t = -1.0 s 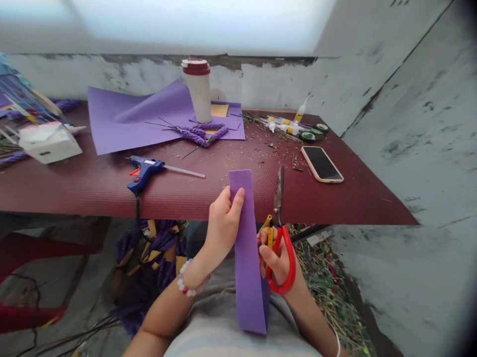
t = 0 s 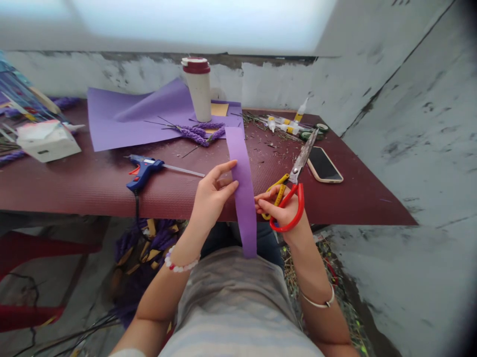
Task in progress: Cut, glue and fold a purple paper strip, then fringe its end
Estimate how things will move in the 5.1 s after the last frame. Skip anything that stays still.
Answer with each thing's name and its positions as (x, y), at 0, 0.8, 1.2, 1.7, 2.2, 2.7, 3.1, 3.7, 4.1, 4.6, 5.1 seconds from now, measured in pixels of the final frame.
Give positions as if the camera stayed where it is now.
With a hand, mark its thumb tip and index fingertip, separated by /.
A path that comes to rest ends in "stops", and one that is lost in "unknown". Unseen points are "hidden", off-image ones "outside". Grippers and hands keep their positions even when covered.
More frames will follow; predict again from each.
purple paper strip: (244, 191) (254, 207) (256, 229) (255, 209) (252, 206) (253, 207) (251, 208) (263, 198) (259, 196) (260, 173) (265, 164)
scissors with red and yellow handles: (293, 179) (299, 181) (302, 180) (295, 188) (290, 199) (291, 198) (292, 198) (302, 180) (300, 187) (310, 174) (320, 135)
left hand: (241, 184)/(237, 163) (240, 197)/(261, 194) (244, 192)/(246, 200) (262, 205)/(252, 216) (252, 200)/(246, 171) (252, 200)/(243, 171) (252, 201)/(242, 172) (267, 206)/(260, 191) (269, 207)/(265, 197) (259, 188)/(265, 190) (254, 197)/(254, 176)
right hand: (255, 200)/(269, 196) (261, 190)/(272, 193) (263, 192)/(272, 192) (253, 206)/(269, 200) (252, 221)/(269, 216) (252, 221)/(267, 215) (252, 220)/(267, 213) (262, 196)/(273, 191) (257, 196)/(273, 196) (278, 184)/(279, 185) (280, 148)/(286, 150)

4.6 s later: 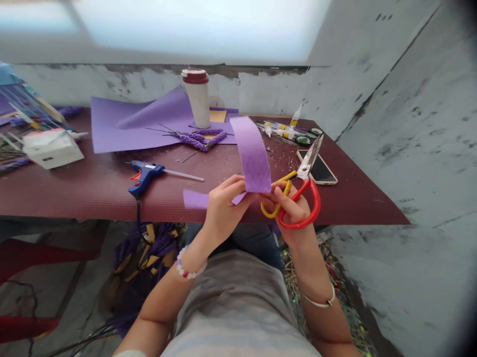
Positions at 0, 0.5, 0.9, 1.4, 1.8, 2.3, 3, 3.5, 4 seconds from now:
purple paper strip: (256, 177) (261, 168) (264, 179) (243, 175) (247, 176) (239, 172) (244, 173) stops
scissors with red and yellow handles: (303, 177) (311, 140) (307, 144) (303, 187) (291, 207) (261, 240) (263, 245) stops
left hand: (256, 191)/(262, 192) (251, 200)/(251, 179) (260, 229)/(264, 210) (253, 220)/(247, 180) (255, 219)/(251, 187) (252, 218)/(245, 181) (256, 221)/(248, 184) stops
right hand: (273, 187)/(275, 188) (274, 153)/(281, 155) (273, 152)/(280, 152) (290, 205)/(281, 204) (255, 220)/(271, 223) (256, 243)/(246, 261) (253, 241)/(249, 264) (254, 244)/(251, 267) (257, 244)/(251, 270)

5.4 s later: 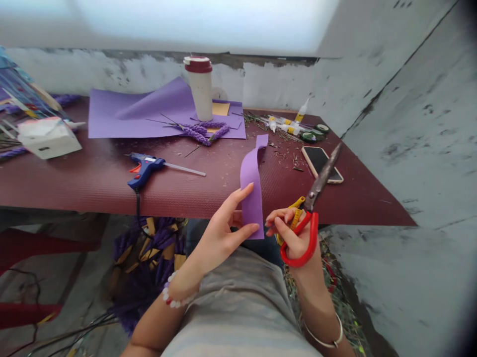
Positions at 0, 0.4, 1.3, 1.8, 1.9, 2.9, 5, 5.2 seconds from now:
purple paper strip: (250, 178) (253, 180) (252, 191) (252, 191) (251, 192) (248, 187) (254, 194) (252, 178)
scissors with red and yellow handles: (309, 206) (311, 207) (301, 212) (270, 235) (268, 239) (268, 249) (273, 248) (272, 248)
left hand: (261, 224)/(253, 184) (260, 232)/(257, 189) (253, 218)/(256, 191) (259, 225)/(252, 182) (258, 223)/(251, 182) (258, 220)/(249, 178) (259, 230)/(254, 186) (260, 230)/(255, 187)
right hand: (274, 215)/(283, 223) (272, 215)/(285, 224) (257, 225)/(276, 229) (274, 262)/(256, 264) (272, 264)/(256, 267) (269, 260)/(258, 273) (281, 281)/(250, 269) unknown

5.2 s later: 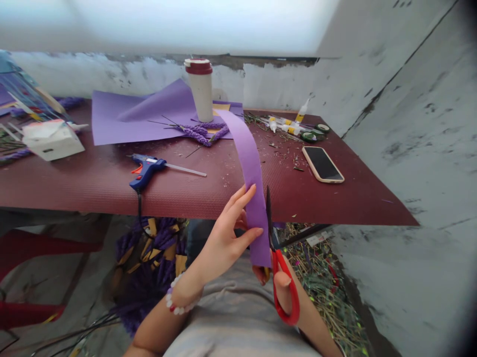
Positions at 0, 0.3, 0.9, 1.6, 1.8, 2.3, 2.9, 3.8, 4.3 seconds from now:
purple paper strip: (253, 178) (255, 188) (255, 189) (256, 194) (253, 182) (250, 194) (249, 202) (251, 201) (250, 214)
scissors with red and yellow handles: (273, 248) (273, 248) (273, 247) (274, 245) (288, 234) (283, 224) (275, 231) (288, 222) (282, 229)
left hand: (260, 231)/(256, 187) (261, 232)/(257, 189) (261, 231)/(254, 188) (263, 233)/(255, 189) (264, 233)/(255, 189) (256, 213)/(252, 185) (259, 215)/(253, 181) (258, 215)/(254, 181) (256, 211)/(250, 174)

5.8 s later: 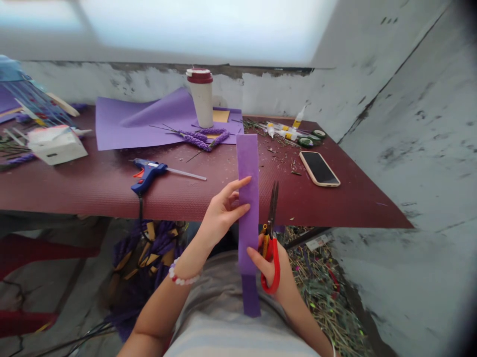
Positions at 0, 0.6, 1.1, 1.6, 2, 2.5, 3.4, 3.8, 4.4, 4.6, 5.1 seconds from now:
scissors with red and yellow handles: (270, 234) (290, 231) (282, 234) (283, 233) (284, 232) (283, 231) (264, 238) (265, 243) stops
left hand: (253, 207)/(250, 179) (257, 215)/(255, 186) (255, 213)/(248, 180) (250, 194)/(239, 165) (250, 192)/(242, 163) (254, 203)/(235, 162) (256, 210)/(244, 170) stops
right hand: (248, 247)/(256, 250) (252, 239)/(266, 240) (248, 245)/(261, 245) (250, 246)/(262, 245) (250, 246)/(263, 245) (250, 244)/(263, 243) (268, 258)/(251, 264) (268, 261)/(259, 270) (267, 262)/(258, 267) (263, 262)/(250, 264) (258, 256)/(256, 266)

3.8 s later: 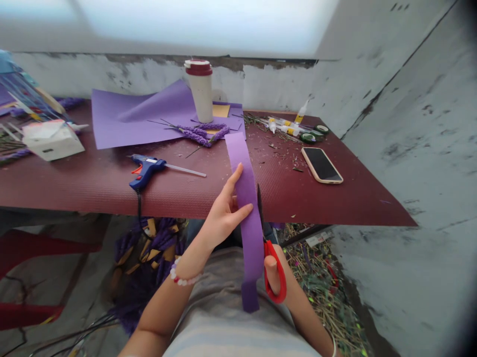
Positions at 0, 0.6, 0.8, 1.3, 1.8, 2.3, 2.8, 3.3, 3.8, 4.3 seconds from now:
purple paper strip: (251, 226) (252, 226) (252, 226) (252, 226) (252, 226) (253, 232) (253, 238) stops
scissors with red and yellow handles: (266, 241) (267, 242) (266, 242) (266, 242) (265, 243) (278, 234) (276, 233) (268, 239) stops
left hand: (258, 205)/(242, 165) (257, 206)/(241, 165) (258, 207)/(241, 165) (258, 207)/(242, 165) (257, 207)/(242, 165) (258, 209)/(242, 167) (255, 203)/(251, 173) (256, 207)/(250, 174) stops
right hand: (270, 259)/(259, 267) (269, 261)/(259, 264) (265, 260)/(251, 261) (259, 255)/(256, 264) (257, 251)/(262, 265) (282, 264)/(257, 241) (248, 238)/(255, 240) (268, 250)/(247, 238) (269, 254)/(240, 243) (267, 250)/(249, 257)

